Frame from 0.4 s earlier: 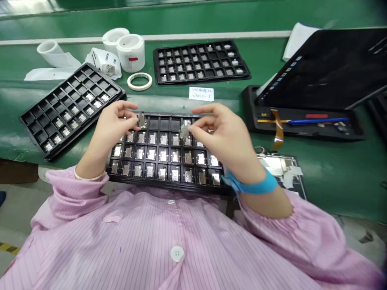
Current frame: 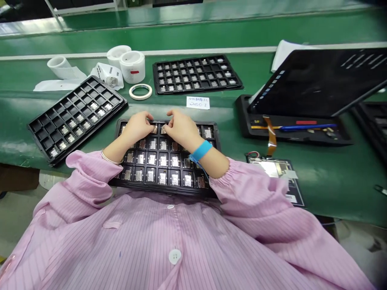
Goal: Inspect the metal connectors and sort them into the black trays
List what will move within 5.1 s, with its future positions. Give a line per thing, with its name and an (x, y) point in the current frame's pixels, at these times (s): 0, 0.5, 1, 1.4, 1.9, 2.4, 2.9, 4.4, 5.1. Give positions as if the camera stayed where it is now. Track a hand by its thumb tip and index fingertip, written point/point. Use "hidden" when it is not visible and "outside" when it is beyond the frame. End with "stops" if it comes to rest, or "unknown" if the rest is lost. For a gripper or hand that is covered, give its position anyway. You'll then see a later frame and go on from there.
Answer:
small metal connector: hidden (187, 131) (188, 131) (187, 142) (192, 162) (191, 164) stops
small metal connector: (197, 131) (197, 131) (200, 133) (209, 149) (205, 167) (204, 168) stops
left hand: (153, 129)/(154, 121) (185, 130)/(187, 128) (186, 133)/(188, 129) (190, 139)/(189, 137) (201, 167)/(191, 153) (201, 169)/(192, 157) (192, 166)/(190, 156) stops
right hand: (168, 125)/(167, 116) (206, 134)/(204, 131) (202, 134)/(201, 131) (210, 144)/(213, 132) (207, 159)/(213, 142) (207, 164)/(211, 172) (210, 160)/(216, 170) (206, 161)/(215, 170) (206, 161)/(214, 169)

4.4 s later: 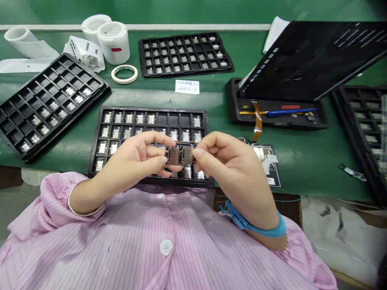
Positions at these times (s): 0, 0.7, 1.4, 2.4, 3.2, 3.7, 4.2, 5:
small metal connector: (174, 156) (174, 155) (174, 154) (162, 119) stops
small metal connector: (187, 155) (187, 154) (188, 155) (174, 120) stops
small metal connector: (197, 122) (197, 122) (197, 122) (197, 122) (197, 119) (199, 126) (202, 139) (205, 155)
left hand: (176, 157)/(174, 146) (178, 156)/(175, 146) (174, 156)/(175, 145) (159, 118)/(161, 112) (131, 112)/(130, 107) (51, 95)/(49, 99) (77, 91)/(68, 93) (107, 99)/(103, 94)
right hand: (191, 149)/(201, 158) (191, 149)/(200, 158) (194, 149)/(201, 158) (192, 108)/(198, 111) (197, 122)/(198, 120) unknown

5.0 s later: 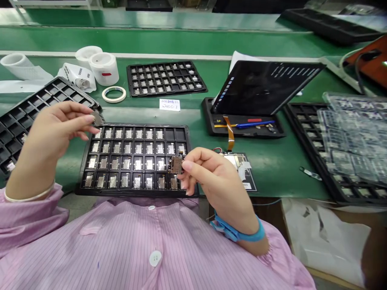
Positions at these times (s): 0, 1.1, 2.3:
small metal connector: (177, 165) (187, 152) (194, 137)
small metal connector: (97, 119) (148, 166) (150, 130)
left hand: (97, 119)/(92, 115) (147, 163)/(145, 159) (153, 132)/(150, 128)
right hand: (180, 161)/(186, 170) (193, 149)/(196, 157) (196, 138)/(200, 144)

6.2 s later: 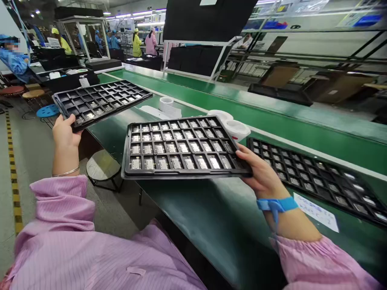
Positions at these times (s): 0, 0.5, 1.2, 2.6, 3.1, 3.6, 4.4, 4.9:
black tray full of connectors: (181, 147) (173, 142) (180, 153) stops
partly filled black tray: (102, 101) (109, 121) (181, 168) (229, 237) (230, 238) (230, 238) (225, 236) (221, 236)
left hand: (77, 117)/(72, 109) (75, 142)/(72, 133) (129, 173)/(126, 157) (175, 212)/(175, 200) (168, 214)/(174, 211) (179, 227)/(187, 223) (177, 229)/(183, 222) (182, 231)/(186, 223)
right hand: (232, 151)/(226, 143) (208, 138)/(206, 135) (251, 140)/(248, 138) (289, 273)/(262, 237) (292, 276)/(268, 238) (303, 283)/(279, 239) outside/(277, 283) outside

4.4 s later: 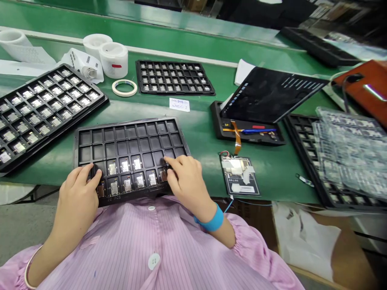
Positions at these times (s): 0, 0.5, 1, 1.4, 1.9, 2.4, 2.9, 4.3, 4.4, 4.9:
left hand: (91, 185)/(100, 174) (93, 184)/(101, 173) (86, 166)/(90, 156) (85, 157)/(90, 152) stops
right hand: (171, 168)/(163, 162) (199, 166)/(185, 162) (195, 141)/(182, 137) (148, 103)/(150, 97) (158, 102)/(161, 97) (171, 97)/(174, 94) (175, 99)/(178, 96) stops

